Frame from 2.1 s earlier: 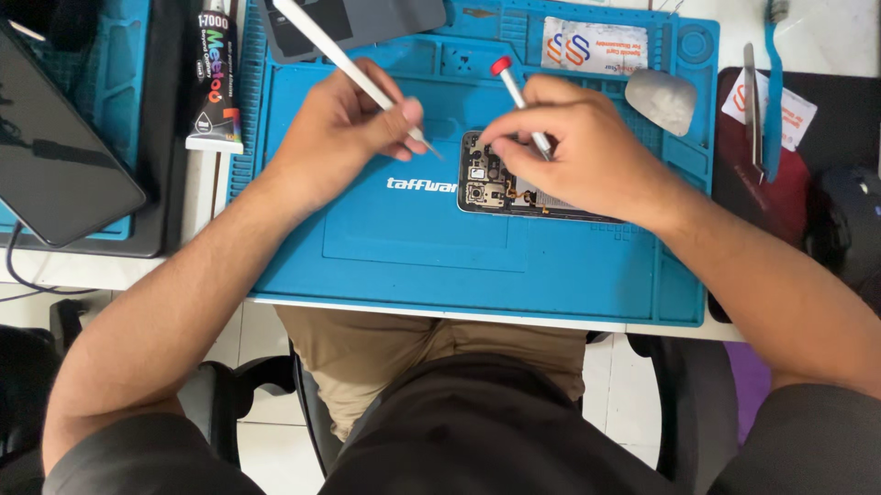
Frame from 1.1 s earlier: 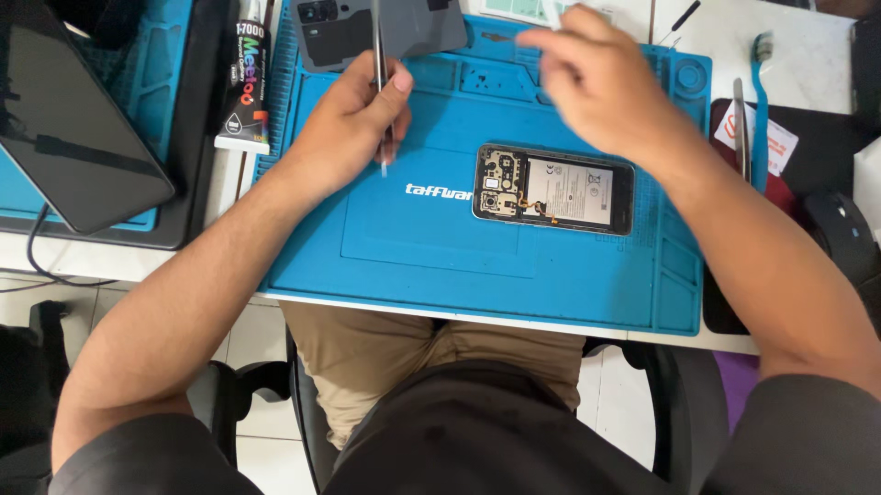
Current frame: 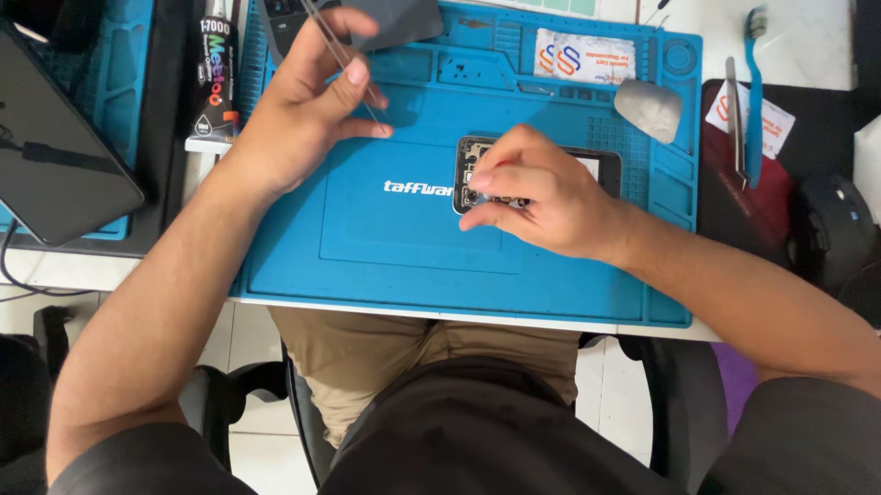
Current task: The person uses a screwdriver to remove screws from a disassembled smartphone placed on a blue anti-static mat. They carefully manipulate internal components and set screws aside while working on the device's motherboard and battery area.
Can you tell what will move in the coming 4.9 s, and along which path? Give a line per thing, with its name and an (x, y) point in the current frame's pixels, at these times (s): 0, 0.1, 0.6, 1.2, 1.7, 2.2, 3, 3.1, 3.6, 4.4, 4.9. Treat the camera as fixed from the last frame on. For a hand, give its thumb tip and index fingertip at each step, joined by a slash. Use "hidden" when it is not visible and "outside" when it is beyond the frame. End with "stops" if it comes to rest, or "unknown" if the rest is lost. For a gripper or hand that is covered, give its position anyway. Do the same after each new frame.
red-capped precision screwdriver: (476, 195) (477, 190) (487, 182) (493, 176) (488, 184) (494, 192) (491, 185) (491, 180) (496, 174) stops
long silver tweezers: (344, 58) (333, 39) (345, 108) (382, 121) (376, 179) (385, 154) (393, 132) (396, 123) (404, 113) (399, 127) (398, 133)
left hand: (363, 70)/(370, 26) (371, 80)/(374, 41) (357, 88)/(387, 72) (392, 132)/(407, 102) (433, 215)/(447, 194) (414, 198)/(451, 195) (422, 195)/(453, 197) (425, 193)/(453, 195) (428, 192)/(452, 198) (426, 192)/(454, 199) (439, 195)/(459, 202)
right hand: (471, 218)/(481, 173) (473, 209)/(477, 180) (491, 202)/(477, 166) (490, 189)/(485, 168) (489, 192)/(480, 173) (494, 204)/(480, 183) (493, 193)/(476, 170) (495, 191)/(473, 169) (494, 183)/(492, 135) (492, 183)/(490, 134) (494, 179)/(493, 127)

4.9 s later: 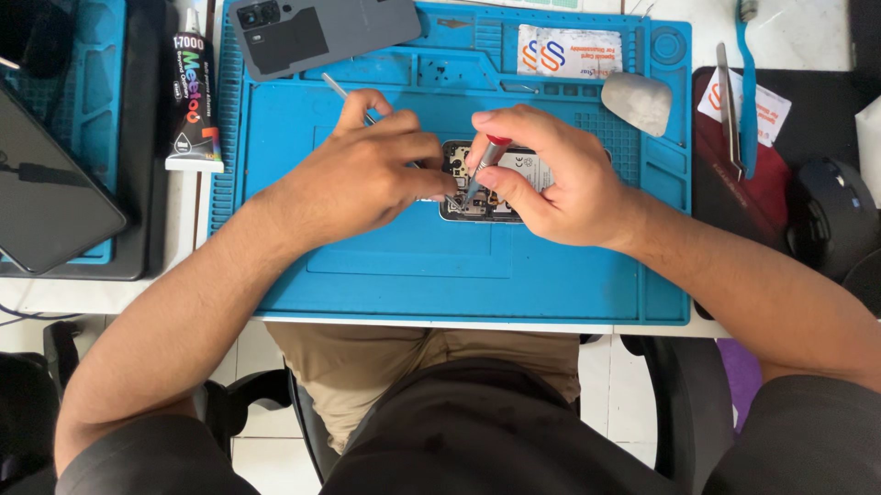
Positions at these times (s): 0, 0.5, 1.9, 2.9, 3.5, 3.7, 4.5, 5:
red-capped precision screwdriver: (483, 168) (546, 70) (492, 150) (488, 187) (501, 183) (491, 166) (498, 175) (506, 159)
long silver tweezers: (381, 131) (363, 76) (327, 79) (327, 88) (331, 94) (333, 90) (344, 106) (363, 97)
left hand: (427, 192)/(448, 198) (392, 81)/(406, 80) (371, 70)/(410, 22) (395, 82)/(402, 62) (391, 83)/(406, 59) (397, 84)/(411, 65) (402, 99)/(415, 82) (399, 121)/(431, 96)
right hand: (481, 173)/(476, 120) (541, 58)/outside (486, 160)/(475, 89) (478, 212)/(485, 163) (495, 196)/(512, 156) (484, 176)/(494, 148) (495, 185)/(492, 155) (509, 174)/(505, 132)

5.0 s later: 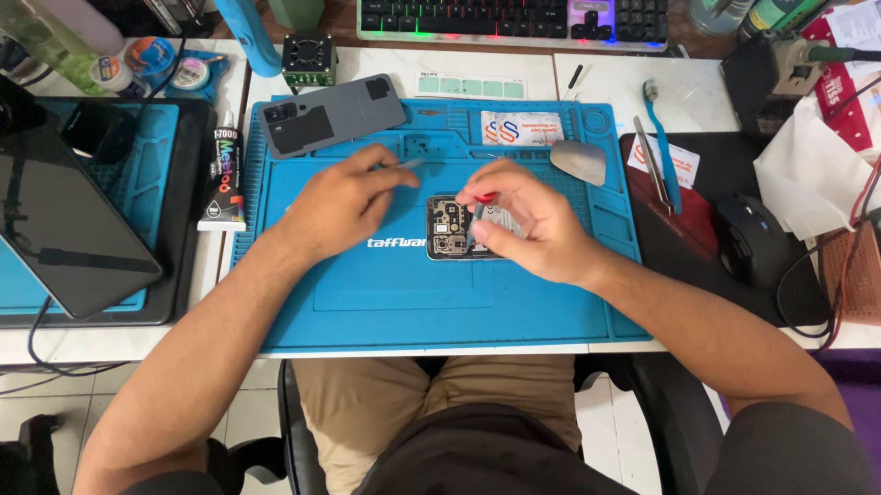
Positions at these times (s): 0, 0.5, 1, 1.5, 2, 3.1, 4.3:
red-capped precision screwdriver: (476, 220) (472, 229) (482, 221) (482, 199) (482, 200) (510, 177) (510, 184)
long silver tweezers: (361, 182) (381, 200) (373, 201) (367, 249) (374, 261) (370, 264) (367, 155)
opened smartphone with exposed battery: (494, 228) (494, 232) (496, 230) (494, 216) (487, 216) (487, 216) (459, 226)
left hand: (390, 198)/(415, 178) (438, 274)/(434, 196) (435, 260)/(439, 190) (397, 261)/(434, 231) (413, 271)/(436, 249) (416, 266)/(431, 247) (407, 150)/(420, 143)
right hand: (481, 232)/(473, 199) (477, 232)/(465, 209) (477, 228)/(473, 195) (480, 219)/(481, 166) (477, 218)/(483, 159) (499, 197)/(526, 134) (490, 269)/(484, 187)

